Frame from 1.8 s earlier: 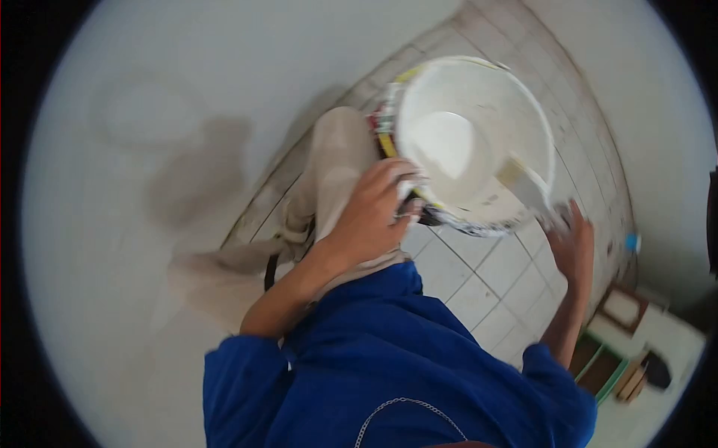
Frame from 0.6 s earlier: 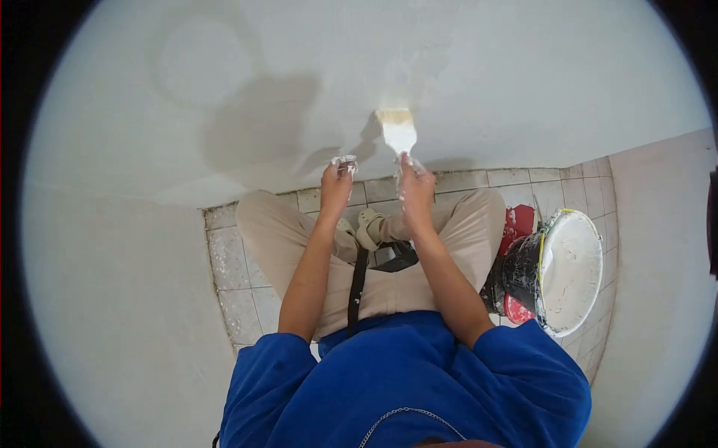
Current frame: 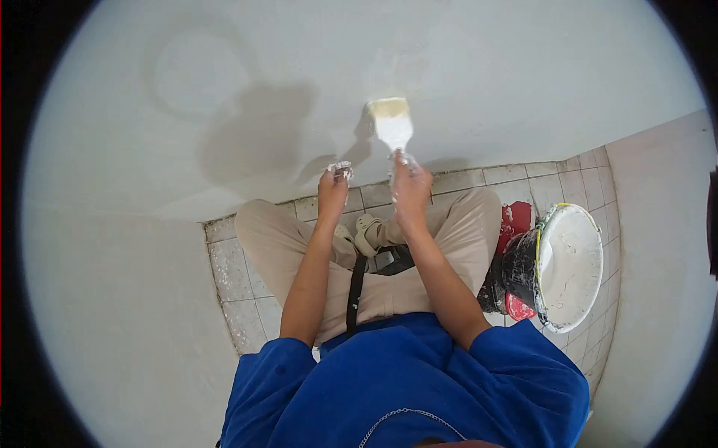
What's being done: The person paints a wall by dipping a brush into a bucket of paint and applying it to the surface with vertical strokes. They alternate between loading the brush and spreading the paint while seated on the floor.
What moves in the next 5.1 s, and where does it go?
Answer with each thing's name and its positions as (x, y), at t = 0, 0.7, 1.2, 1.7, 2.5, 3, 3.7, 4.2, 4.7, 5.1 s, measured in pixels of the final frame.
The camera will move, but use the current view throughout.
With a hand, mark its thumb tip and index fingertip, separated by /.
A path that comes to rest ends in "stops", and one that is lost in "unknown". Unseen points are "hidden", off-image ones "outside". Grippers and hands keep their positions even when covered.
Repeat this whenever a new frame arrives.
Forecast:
white-handled paintbrush: (394, 128) (381, 154) (386, 140) (378, 168) (432, 103) (409, 125) (367, 119) (436, 152) (579, 275) (546, 284)
left hand: (343, 174)/(347, 167) (340, 176)/(348, 165) (336, 174)/(344, 164) (334, 176)/(341, 166) (341, 178)/(347, 168) (340, 181)/(346, 171) (321, 178)/(324, 168) (326, 186)/(328, 177) (504, 234)/(509, 226) (531, 274)/(543, 267)
right hand: (400, 156)/(390, 167) (386, 170)/(381, 183) (391, 159)/(382, 168) (381, 180)/(377, 191) (440, 134)/(424, 144) (416, 144)/(406, 156) (377, 145)/(367, 161) (448, 177)/(436, 185) (586, 286)/(584, 290) (553, 292)/(555, 292)

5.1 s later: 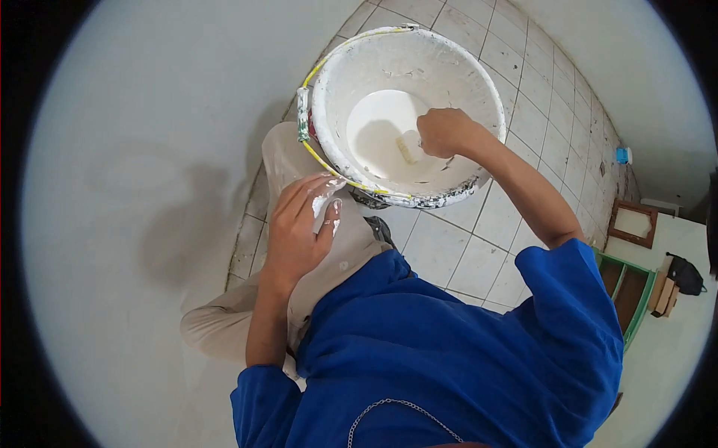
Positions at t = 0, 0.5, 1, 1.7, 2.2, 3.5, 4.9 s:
white-handled paintbrush: (414, 146) (420, 130) (405, 137) (402, 143) (418, 87) (186, 246) (189, 242)
left hand: (331, 206)/(335, 184) (329, 200)/(332, 184) (334, 207)/(335, 190) (334, 206)/(334, 190) (302, 216)/(304, 198) (209, 264)/(207, 263) (212, 260)/(211, 258)
right hand: (429, 146)/(436, 140) (454, 126)/(461, 136) (418, 136)/(431, 130) (419, 140)/(439, 137) (458, 98)/(455, 113) (198, 251)/(209, 258) (198, 245)/(206, 252)

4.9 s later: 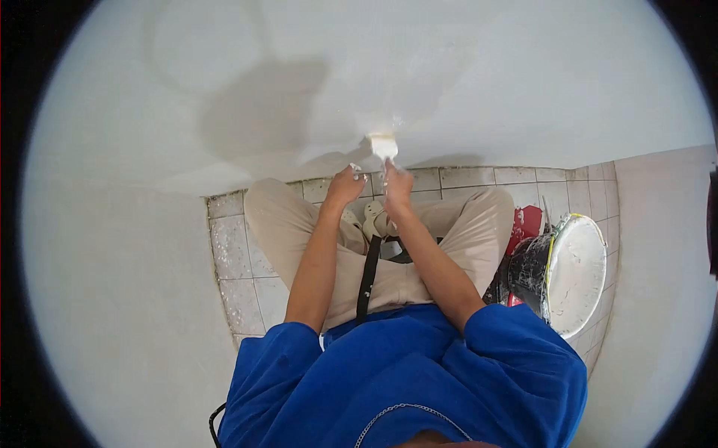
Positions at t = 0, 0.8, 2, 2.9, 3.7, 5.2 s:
white-handled paintbrush: (385, 148) (376, 128) (372, 143) (370, 154) (371, 159) (389, 163)
right hand: (387, 159)/(383, 169) (383, 148)/(377, 163) (376, 157)/(373, 172) (371, 172)/(369, 182) (375, 168)/(373, 181) (393, 172)/(391, 183)

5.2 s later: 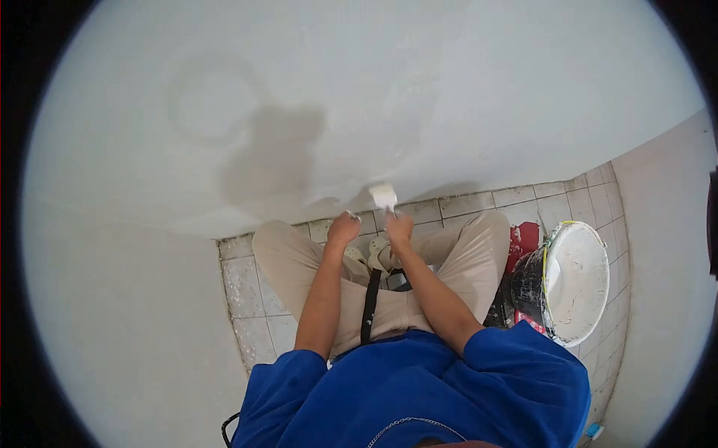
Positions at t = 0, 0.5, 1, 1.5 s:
white-handled paintbrush: (385, 198) (416, 110) (476, 93) (402, 161)
right hand: (389, 207)/(388, 217) (428, 142)/(419, 155) (479, 130)/(459, 142) (408, 180)/(405, 193)

